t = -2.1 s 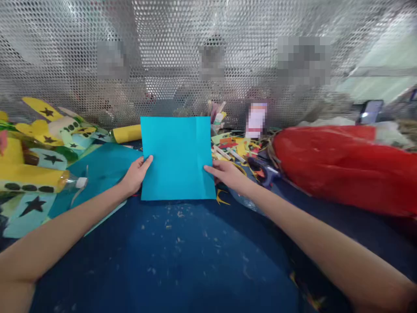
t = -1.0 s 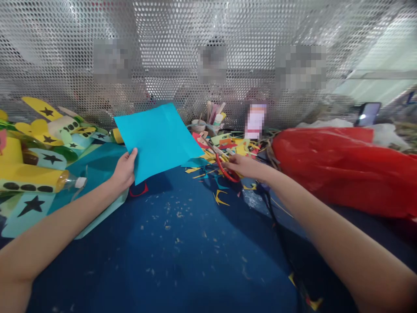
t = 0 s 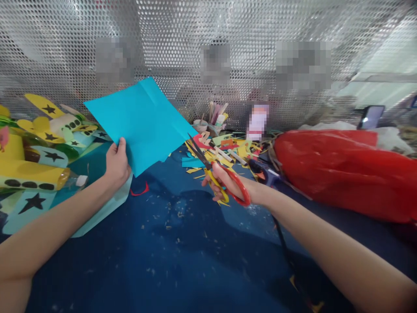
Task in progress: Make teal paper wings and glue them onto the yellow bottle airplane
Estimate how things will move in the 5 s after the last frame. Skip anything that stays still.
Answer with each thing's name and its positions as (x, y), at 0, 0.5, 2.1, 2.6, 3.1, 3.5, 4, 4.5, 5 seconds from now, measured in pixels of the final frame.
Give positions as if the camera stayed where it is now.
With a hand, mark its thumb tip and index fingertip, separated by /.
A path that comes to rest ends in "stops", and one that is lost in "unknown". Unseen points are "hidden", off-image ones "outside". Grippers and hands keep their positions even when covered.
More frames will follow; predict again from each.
teal paper sheet: (140, 123) (150, 127) (150, 124) (149, 124) (149, 125) (152, 126) (158, 129) (163, 130) (168, 134)
left hand: (125, 136)/(128, 141) (131, 139)/(137, 138) (131, 136)/(136, 137) (130, 136)/(135, 137) (130, 137)/(136, 138) (134, 138)/(138, 139) (141, 140)/(144, 136) (147, 141)/(149, 140) (151, 144)/(152, 146)
right hand: (206, 166)/(205, 188) (205, 168)/(206, 190) (204, 164)/(218, 187) (208, 163)/(215, 186) (207, 164)/(218, 187) (206, 164)/(216, 188) (206, 159)/(211, 185) (209, 159)/(211, 184) (206, 161)/(208, 186)

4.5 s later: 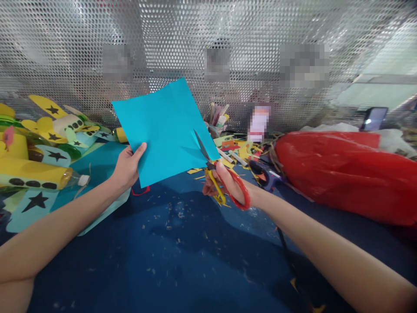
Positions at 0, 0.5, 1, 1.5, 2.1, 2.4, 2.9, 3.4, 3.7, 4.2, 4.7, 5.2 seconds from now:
teal paper sheet: (164, 131) (169, 135) (165, 132) (164, 132) (162, 135) (151, 123) (149, 126) (149, 123) (155, 125) (157, 130) (161, 134) (156, 133)
red and yellow scissors: (217, 174) (215, 174) (214, 174) (214, 173) (215, 175) (217, 178) (226, 171) (226, 177) (222, 178) (223, 180) (222, 177) (217, 177)
left hand: (148, 142)/(150, 140) (152, 145)/(153, 147) (149, 144)/(150, 141) (152, 146)/(153, 142) (148, 144)/(149, 142) (142, 137)/(143, 133) (139, 135)/(139, 134) (138, 136)/(139, 132) (142, 139)/(144, 138) (142, 139)/(144, 139) (146, 141)/(147, 139) (142, 140)/(144, 138)
right hand: (210, 160)/(212, 185) (207, 162)/(209, 187) (211, 163)/(207, 188) (207, 166)/(210, 187) (211, 161)/(203, 190) (211, 164)/(211, 195) (222, 149)/(220, 189) (218, 155)/(224, 196) (217, 157)/(224, 197) (214, 162)/(226, 201) (216, 157)/(219, 197) (212, 167)/(206, 191)

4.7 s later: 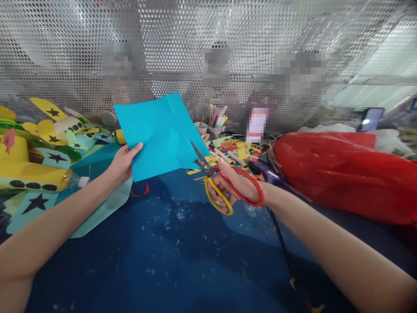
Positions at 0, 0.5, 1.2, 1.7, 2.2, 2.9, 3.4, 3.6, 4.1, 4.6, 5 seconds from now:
right hand: (214, 158)/(217, 197) (210, 168)/(205, 192) (213, 162)/(204, 194) (213, 165)/(202, 193) (211, 160)/(204, 192) (214, 158)/(204, 193) unknown

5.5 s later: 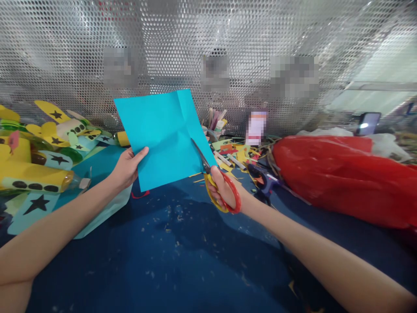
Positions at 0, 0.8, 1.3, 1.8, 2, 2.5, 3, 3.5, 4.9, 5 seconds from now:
teal paper sheet: (164, 137) (173, 147) (175, 145) (176, 151) (175, 150) (176, 151) (176, 151) (175, 150) (182, 163) (181, 163)
left hand: (150, 146)/(153, 139) (158, 153)/(162, 149) (158, 154)/(162, 151) (159, 156)/(163, 154) (160, 156)/(164, 155) (160, 155)/(165, 153) (160, 155)/(164, 153) (159, 155)/(164, 153) (167, 165)/(170, 156) (167, 165)/(170, 156)

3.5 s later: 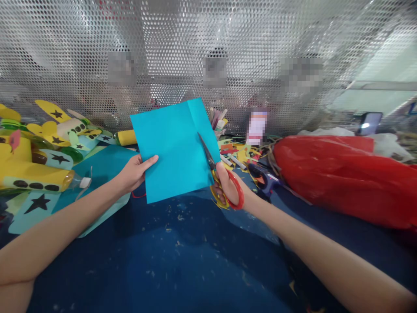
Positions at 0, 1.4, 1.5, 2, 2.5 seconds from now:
teal paper sheet: (176, 150) (182, 162) stops
left hand: (160, 155)/(164, 153) (168, 164)/(170, 155) stops

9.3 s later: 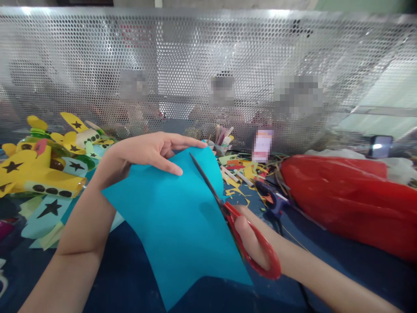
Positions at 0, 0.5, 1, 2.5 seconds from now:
teal paper sheet: (179, 217) (186, 227) (185, 227) (156, 228)
left hand: (185, 175)/(210, 145) (191, 183)/(214, 149) (192, 185)/(215, 150) (174, 177)/(194, 159)

